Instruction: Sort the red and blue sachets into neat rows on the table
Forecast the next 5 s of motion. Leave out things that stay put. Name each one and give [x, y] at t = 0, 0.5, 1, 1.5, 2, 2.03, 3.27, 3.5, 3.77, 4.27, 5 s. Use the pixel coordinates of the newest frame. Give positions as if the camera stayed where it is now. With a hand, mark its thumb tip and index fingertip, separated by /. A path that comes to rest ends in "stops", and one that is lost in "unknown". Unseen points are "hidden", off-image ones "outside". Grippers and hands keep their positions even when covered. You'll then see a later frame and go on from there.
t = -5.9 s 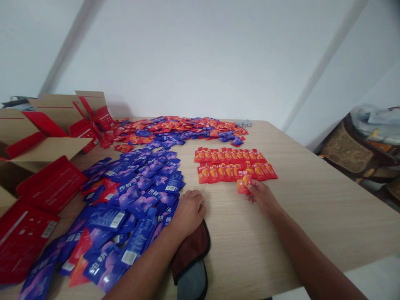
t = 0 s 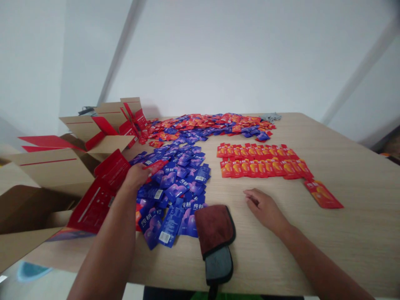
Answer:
red sachet: [155, 167] [220, 177] [244, 193] [242, 194] [240, 195] [240, 195] [308, 190] [316, 192] stops
left hand: [153, 169]/[148, 172] [213, 176]/[210, 177] [234, 206]/[241, 204] [229, 202]/[234, 205] [227, 201]/[231, 205] [227, 201]/[230, 205] [225, 200]/[232, 201] [225, 200]/[232, 201] [225, 200]/[232, 200] [225, 201]/[232, 201] [188, 170]/[191, 170]
right hand: [248, 199]/[243, 194] [235, 184]/[232, 193] [252, 181]/[252, 180] [235, 196]/[239, 183] [237, 197]/[237, 184] [238, 196]/[237, 184] [308, 188]/[310, 197] [318, 191]/[320, 199] [317, 190]/[321, 196] [314, 190]/[325, 197] [232, 188]/[232, 190]

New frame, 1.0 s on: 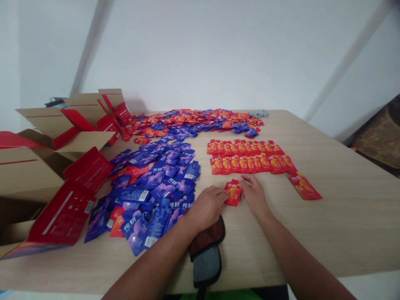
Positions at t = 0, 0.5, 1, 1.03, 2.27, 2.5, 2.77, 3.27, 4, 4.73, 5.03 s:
red sachet: [233, 192] [231, 192] [229, 193] [229, 193] [292, 185] [299, 186] stops
red sachet: [136, 172] [136, 172] [136, 172] [136, 172] [136, 172] [136, 172] [136, 172] [136, 172] [136, 172] [141, 168] [143, 166]
left hand: [224, 204]/[230, 202] [218, 201]/[223, 203] [216, 199]/[220, 203] [216, 199]/[219, 203] [214, 199]/[221, 199] [214, 199]/[221, 199] [214, 198]/[221, 198] [214, 199]/[222, 199] [176, 169]/[179, 169] [150, 166]/[135, 168] [147, 169]/[137, 172]
right hand: [240, 178]/[241, 177] [225, 194]/[229, 181] [226, 194]/[226, 181] [228, 194]/[227, 181] [292, 183]/[293, 191] [300, 184]/[302, 192] [299, 184]/[302, 189] [297, 184]/[306, 189] [222, 186]/[221, 187] stops

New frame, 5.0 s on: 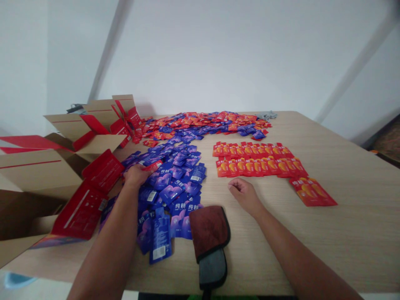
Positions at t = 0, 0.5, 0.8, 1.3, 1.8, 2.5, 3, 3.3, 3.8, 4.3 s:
red sachet: [152, 167] [160, 160] [226, 188] [233, 193] [240, 192] [227, 195] [240, 201] [258, 209] [294, 189] [289, 185]
left hand: [155, 170]/[146, 173] [158, 163]/[154, 165] [215, 189]/[217, 191] [227, 205]/[230, 205] [217, 196]/[219, 200] stops
right hand: [229, 186]/[229, 188] [229, 185]/[230, 188] [237, 178]/[234, 184] [240, 180]/[238, 182] [216, 200]/[218, 186] [221, 208]/[223, 188] [241, 208]/[239, 191] [258, 206]/[253, 192] [297, 181]/[296, 173] [288, 183]/[292, 177]

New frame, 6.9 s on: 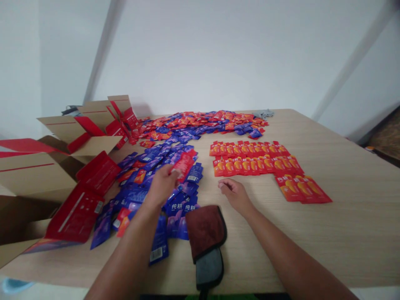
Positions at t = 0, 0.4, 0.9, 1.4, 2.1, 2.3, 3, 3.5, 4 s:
red sachet: hidden [227, 189] [228, 190] [224, 191] [236, 200] [246, 202] [274, 189] [270, 183] [271, 183]
right hand: [221, 184]/[219, 184] [226, 182]/[228, 176] [229, 190]/[227, 190] [222, 200]/[224, 184] [237, 209]/[230, 194] [247, 212]/[239, 194] [279, 185]/[275, 176] [273, 185]/[271, 176] [267, 188]/[268, 179]

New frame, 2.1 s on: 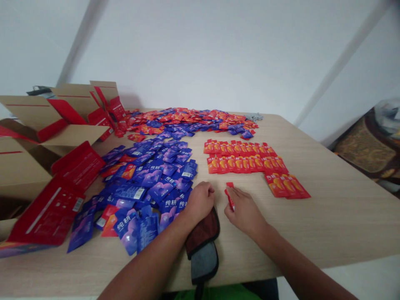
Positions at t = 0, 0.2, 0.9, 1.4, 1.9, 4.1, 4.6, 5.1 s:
red sachet: [231, 196] [240, 198] [265, 186] [261, 180] [261, 181] [266, 185] stops
red sachet: [128, 172] [128, 172] [128, 172] [128, 172] [128, 172] [129, 169] [153, 166] [188, 163]
left hand: [209, 195]/[214, 195] [210, 195]/[214, 195] [211, 195]/[215, 195] [211, 196]/[215, 196] [211, 197]/[216, 197] [139, 168]/[129, 166] unknown
right hand: [231, 205]/[224, 191] [240, 207]/[233, 191] [268, 182]/[265, 175] [263, 182]/[261, 174] [257, 185]/[258, 177] [233, 191]/[228, 191] [233, 191]/[228, 190] [231, 189]/[227, 187]

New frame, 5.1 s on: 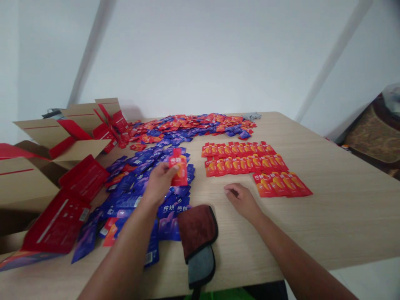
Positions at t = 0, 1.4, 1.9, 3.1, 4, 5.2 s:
red sachet: [179, 168] [222, 192] [225, 205] [225, 201] [252, 184] [250, 184]
left hand: [190, 168]/[186, 171] [225, 199]/[221, 194] [214, 192]/[215, 193] [213, 193]/[215, 193] [214, 195]/[216, 195] [215, 196]/[217, 197]
right hand: [227, 191]/[224, 190] [228, 182]/[230, 175] [232, 191]/[227, 186] [223, 202]/[230, 187] [254, 176]/[260, 170] [250, 177]/[250, 172]

